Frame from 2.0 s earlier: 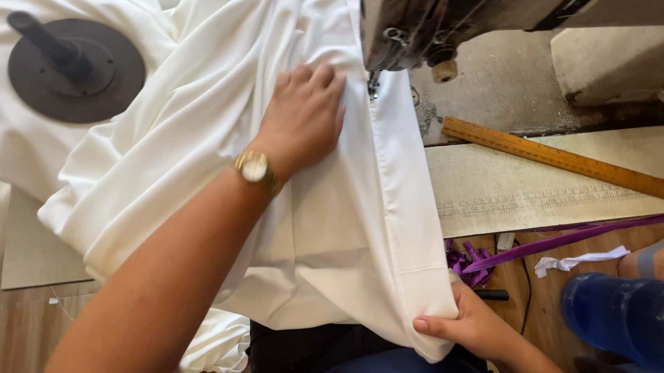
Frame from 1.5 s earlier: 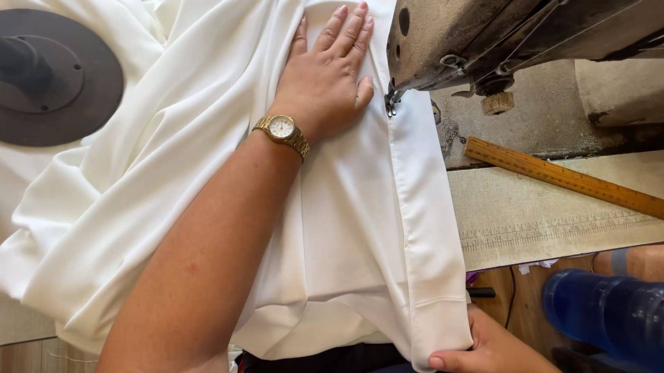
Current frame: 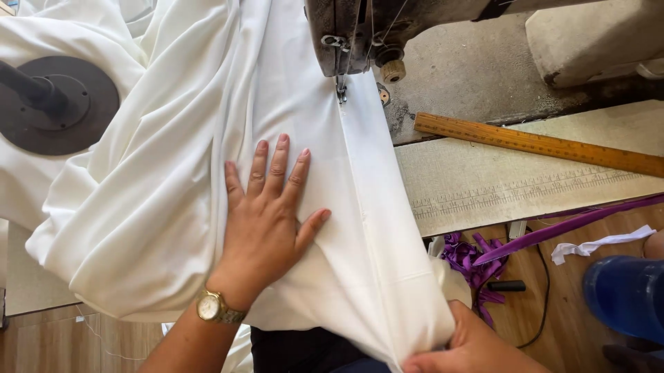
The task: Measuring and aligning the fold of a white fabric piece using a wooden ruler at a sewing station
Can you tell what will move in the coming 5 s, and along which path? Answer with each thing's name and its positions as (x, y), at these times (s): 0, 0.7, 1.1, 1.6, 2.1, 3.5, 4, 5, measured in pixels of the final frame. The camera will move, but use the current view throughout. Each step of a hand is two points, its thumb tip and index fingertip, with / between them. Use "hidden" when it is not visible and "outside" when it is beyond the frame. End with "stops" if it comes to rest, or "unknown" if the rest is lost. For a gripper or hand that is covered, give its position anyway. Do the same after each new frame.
white fabric: (223, 171) (217, 169) (217, 169) (219, 171) (222, 165) (223, 160) (226, 157) (227, 155)
wooden ruler: (542, 145) (542, 145) (542, 145) (542, 145) (542, 145) (542, 145) (550, 138) (489, 171)
left hand: (329, 211)/(308, 151) (317, 210)/(301, 154) (313, 215)/(295, 155) (368, 239)/(370, 184) (359, 225)/(347, 172) (416, 215)/(404, 148) (432, 308)/(428, 232) (426, 302)/(429, 235)
right hand: (404, 360)/(404, 321) outside/(364, 328) (412, 352)/(400, 335) (378, 336)/(367, 314) (389, 278)/(385, 252) (435, 278)/(433, 267) (544, 146)/(542, 124) (497, 177)/(469, 172)

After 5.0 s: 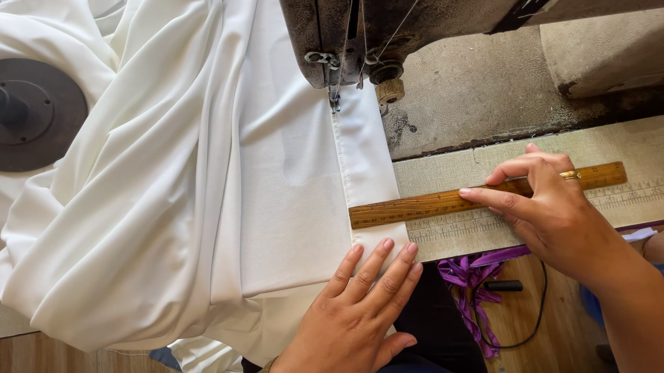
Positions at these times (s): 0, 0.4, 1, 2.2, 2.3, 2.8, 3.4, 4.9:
white fabric: (197, 178) (197, 178) (204, 174) (197, 156) (197, 154) (199, 153) (203, 165) (199, 182)
wooden ruler: (490, 195) (490, 196) (522, 166) (545, 151) stops
left hand: (417, 337)/(422, 267) (422, 336)/(411, 256) (366, 295)/(362, 258) (321, 285)/(351, 235) (321, 265)/(348, 214) (313, 204)/(338, 161) (303, 13)/outside (324, 240)/(301, 173)
right hand: (498, 201)/(467, 196) (498, 206)/(465, 197) (527, 181)/(513, 144) (373, 261)/(354, 245) (369, 242)/(351, 226) (360, 197)/(346, 176) (414, 302)/(417, 258) (389, 338)/(384, 322)

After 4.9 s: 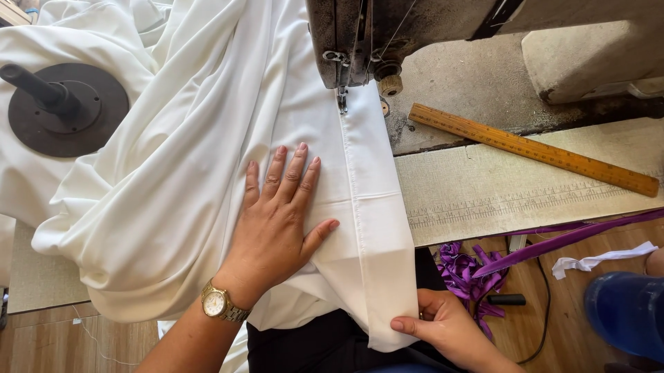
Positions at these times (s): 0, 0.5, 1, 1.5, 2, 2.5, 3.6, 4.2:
white fabric: (223, 171) (225, 165) (231, 159) (231, 154) (228, 156) (227, 152) (228, 155) (228, 160)
wooden ruler: (532, 149) (532, 149) (532, 149) (539, 142) (489, 177) (487, 177) (539, 145) (539, 145)
left hand: (336, 221)/(317, 160) (369, 248)/(342, 181) (380, 252)/(348, 178) (420, 274)/(408, 203) (390, 273)/(372, 217) (394, 280)/(372, 217) (388, 282)/(363, 214) (349, 248)/(334, 182)
right hand: (394, 325)/(389, 310) (404, 328)/(391, 321) (418, 314)/(407, 288) (530, 150)/(529, 131) (493, 189)/(472, 176) (495, 190)/(467, 182) (522, 208)/(511, 202) (389, 297)/(384, 277)

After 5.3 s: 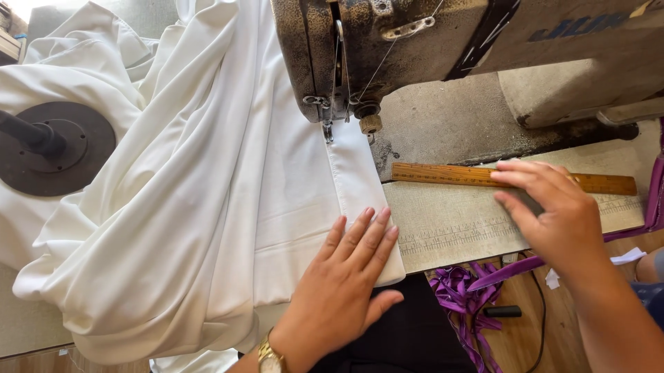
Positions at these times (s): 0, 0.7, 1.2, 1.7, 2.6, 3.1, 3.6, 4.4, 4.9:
wooden ruler: (514, 178) (469, 207) (463, 200) (508, 173) (509, 177) (509, 177) (509, 177) (481, 187) (469, 202)
left hand: (406, 298)/(397, 229) (394, 316)/(404, 254) (402, 326)/(394, 254) (367, 301)/(352, 243) (363, 309)/(352, 243) (369, 310)/(355, 247) (388, 295)/(370, 228) (416, 339)/(413, 267) (414, 341)/(413, 267)
right hand: (495, 195)/(493, 181) (465, 219)/(441, 205) (465, 211)/(431, 210) (495, 184)/(483, 163) (402, 338)/(398, 332) (403, 315)/(401, 317) (408, 332)/(397, 303) (482, 202)/(466, 184) (469, 212)/(441, 209)

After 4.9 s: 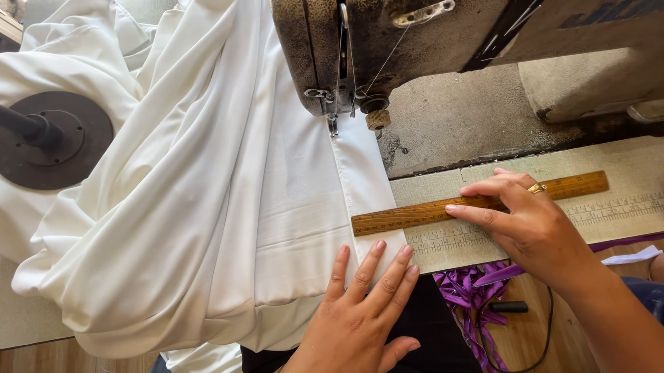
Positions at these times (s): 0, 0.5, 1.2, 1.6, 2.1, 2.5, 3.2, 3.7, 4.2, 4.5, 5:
wooden ruler: (480, 203) (480, 203) (529, 170) stops
left hand: (418, 345)/(418, 269) (401, 318)/(376, 258) (341, 292)/(350, 231) (329, 299)/(352, 240) (323, 269)/(347, 213) (323, 244)/(329, 182) (306, 81)/(316, 52) (309, 25)/outside (299, 15)/outside (264, 33)/outside (280, 213)/(250, 160)
right hand: (479, 213)/(450, 210) (476, 213)/(448, 210) (425, 259)/(396, 246) (382, 285)/(355, 267) (374, 257)/(348, 241) (366, 234)/(344, 220) (358, 202)/(335, 184) (356, 199)/(333, 185) (357, 194)/(332, 186) (360, 219)/(339, 199) (367, 316)/(369, 298)

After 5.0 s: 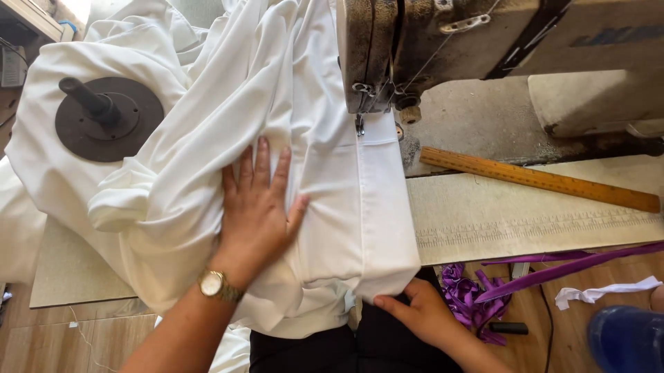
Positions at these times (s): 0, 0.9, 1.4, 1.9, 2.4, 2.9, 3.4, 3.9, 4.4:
left hand: (308, 197)/(286, 146) (364, 233)/(345, 179) (361, 232)/(345, 178) (362, 231)/(345, 178) (362, 231)/(345, 177) (361, 230)/(345, 176) (361, 229)/(345, 176) (343, 80)/(351, 62) (341, 75)/(334, 41)
right hand: (378, 306)/(380, 290) (411, 336)/(430, 340) (419, 331)/(419, 332) (410, 338)/(403, 322) (410, 340)/(403, 325) (414, 350)/(402, 331) (401, 342)/(394, 328) (401, 340)/(391, 325) (409, 331)/(400, 313)

